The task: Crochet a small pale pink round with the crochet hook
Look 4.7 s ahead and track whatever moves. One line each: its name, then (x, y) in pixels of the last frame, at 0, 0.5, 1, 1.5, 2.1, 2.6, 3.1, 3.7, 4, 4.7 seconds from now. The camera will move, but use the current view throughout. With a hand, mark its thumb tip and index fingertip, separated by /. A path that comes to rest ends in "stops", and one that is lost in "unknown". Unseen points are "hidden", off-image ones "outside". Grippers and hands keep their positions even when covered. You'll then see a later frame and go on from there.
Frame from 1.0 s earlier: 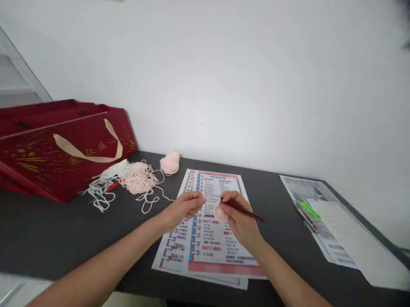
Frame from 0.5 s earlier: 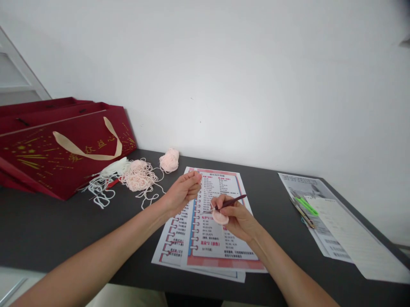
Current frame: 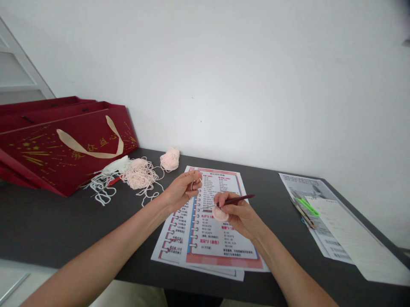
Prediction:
dark red crochet hook: (234, 200) (232, 200) (231, 207) (235, 200) (237, 203) (238, 203) (237, 204) (236, 209) (229, 220) (223, 214)
small pale pink crocheted round: (220, 214) (219, 213) (216, 225) (228, 213) (208, 207) (213, 206) (213, 206) (212, 210) (202, 216) (200, 214)
left hand: (203, 175)/(197, 181) (201, 174)/(199, 177) (195, 156)/(210, 159) (213, 215)/(214, 215) (207, 181)/(220, 180) (217, 201)/(217, 180) (216, 202)/(208, 172) (213, 206)/(209, 181) (205, 213)/(206, 189) (202, 206)/(203, 191)
right hand: (222, 209)/(223, 206) (221, 209)/(221, 205) (216, 220)/(217, 217) (230, 207)/(231, 204) (223, 206)/(224, 206) (224, 202)/(223, 197) (220, 200)/(219, 197) (215, 206)/(218, 201) (207, 212)/(209, 212) (204, 209)/(207, 207)

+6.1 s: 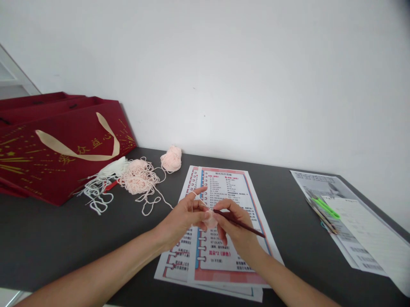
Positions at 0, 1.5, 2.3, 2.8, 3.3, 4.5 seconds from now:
dark red crochet hook: (236, 222) (233, 219) (234, 213) (233, 211) (240, 213) (234, 211)
right hand: (214, 212)/(216, 213) (216, 216)/(220, 214) (221, 209)/(223, 211) (221, 208)/(223, 210) (223, 209)/(226, 213) (222, 205)/(228, 212)

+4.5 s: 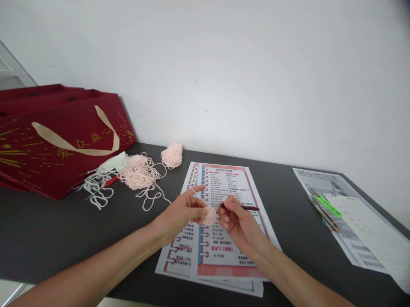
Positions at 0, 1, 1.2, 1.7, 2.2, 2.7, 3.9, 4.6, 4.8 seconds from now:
dark red crochet hook: (237, 207) (223, 248) (235, 241) (244, 215) (243, 211) (244, 215) (241, 208) (241, 246) (236, 249)
left hand: (211, 211)/(206, 187) (211, 212)/(205, 186) (210, 211)/(210, 190) (210, 211)/(210, 188) (208, 213)/(208, 185) (209, 211)/(206, 183) (211, 214)/(201, 180) stops
right hand: (224, 201)/(231, 209) (214, 224)/(208, 224) (219, 223)/(215, 222) (226, 209)/(228, 209) (228, 208)/(230, 208) (226, 210)/(228, 211) (226, 207)/(229, 211) (222, 227)/(220, 233) (219, 226)/(217, 234)

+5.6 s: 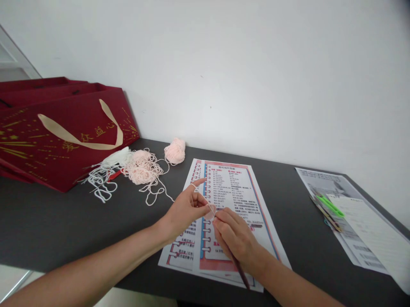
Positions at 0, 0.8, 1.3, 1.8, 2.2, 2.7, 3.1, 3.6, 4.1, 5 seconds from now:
dark red crochet hook: (231, 252) (231, 250) (241, 234) (239, 246) (250, 217) (252, 214) (244, 206) (246, 213) (247, 232) (255, 216)
small pale pink crocheted round: (210, 212) (212, 215) (212, 213) (209, 209) (209, 208) (209, 208) (214, 213) (212, 217) (212, 216) (204, 220)
left hand: (215, 206)/(206, 180) (214, 209)/(212, 190) (217, 206)/(206, 178) (214, 203)/(204, 174) (211, 201)/(206, 175) (211, 201)/(209, 179) (218, 209)/(216, 185) (217, 212)/(211, 181) (216, 211)/(219, 193) (209, 215)/(218, 200)
right hand: (217, 228)/(212, 233) (218, 227)/(211, 228) (222, 217)/(221, 217) (223, 223)/(221, 230) (229, 207)/(231, 214) (230, 205)/(234, 213) (230, 202)/(236, 207) (227, 207)/(230, 212) (225, 217)/(226, 218) (233, 214)/(235, 215)

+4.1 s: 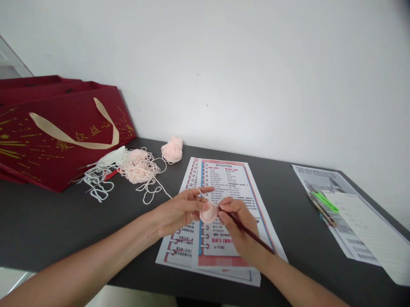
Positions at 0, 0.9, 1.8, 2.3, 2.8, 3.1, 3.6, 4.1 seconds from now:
dark red crochet hook: (243, 227) (250, 211) (239, 203) (243, 204) (244, 204) (244, 205) (251, 219) (239, 251)
small pale pink crocheted round: (208, 212) (200, 217) (210, 212) (213, 214) (211, 214) (210, 214) (206, 212) (206, 209)
left hand: (212, 206)/(215, 190) (205, 211)/(215, 196) (213, 207)/(217, 190) (215, 211)/(217, 194) (216, 211)/(218, 194) (215, 209)/(215, 196) (212, 208)/(213, 198) (210, 203)/(209, 204)
right hand: (221, 213)/(222, 214) (228, 210)/(231, 210) (229, 198)/(232, 201) (229, 199)/(232, 203) (229, 199)/(231, 204) (227, 201)/(230, 205) (227, 210)/(230, 215) (219, 225)/(217, 233)

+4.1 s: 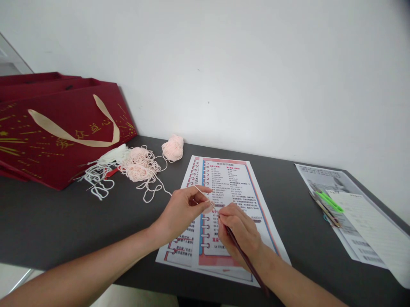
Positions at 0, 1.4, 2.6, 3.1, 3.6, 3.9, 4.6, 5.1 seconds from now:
dark red crochet hook: (242, 252) (237, 236) (233, 240) (245, 204) (250, 214) (248, 220) (244, 225) (247, 223)
left hand: (212, 203)/(210, 203) (208, 199)/(208, 196) (216, 203)/(217, 189) (208, 197)/(211, 181) (209, 197)/(213, 184) (208, 197)/(211, 187) (218, 205)/(214, 180) (213, 203)/(217, 189)
right hand: (221, 225)/(219, 233) (218, 218)/(216, 222) (217, 217)/(214, 221) (229, 196)/(232, 203) (228, 203)/(229, 208) (225, 208)/(227, 210) (222, 212)/(221, 213) (225, 210)/(225, 210)

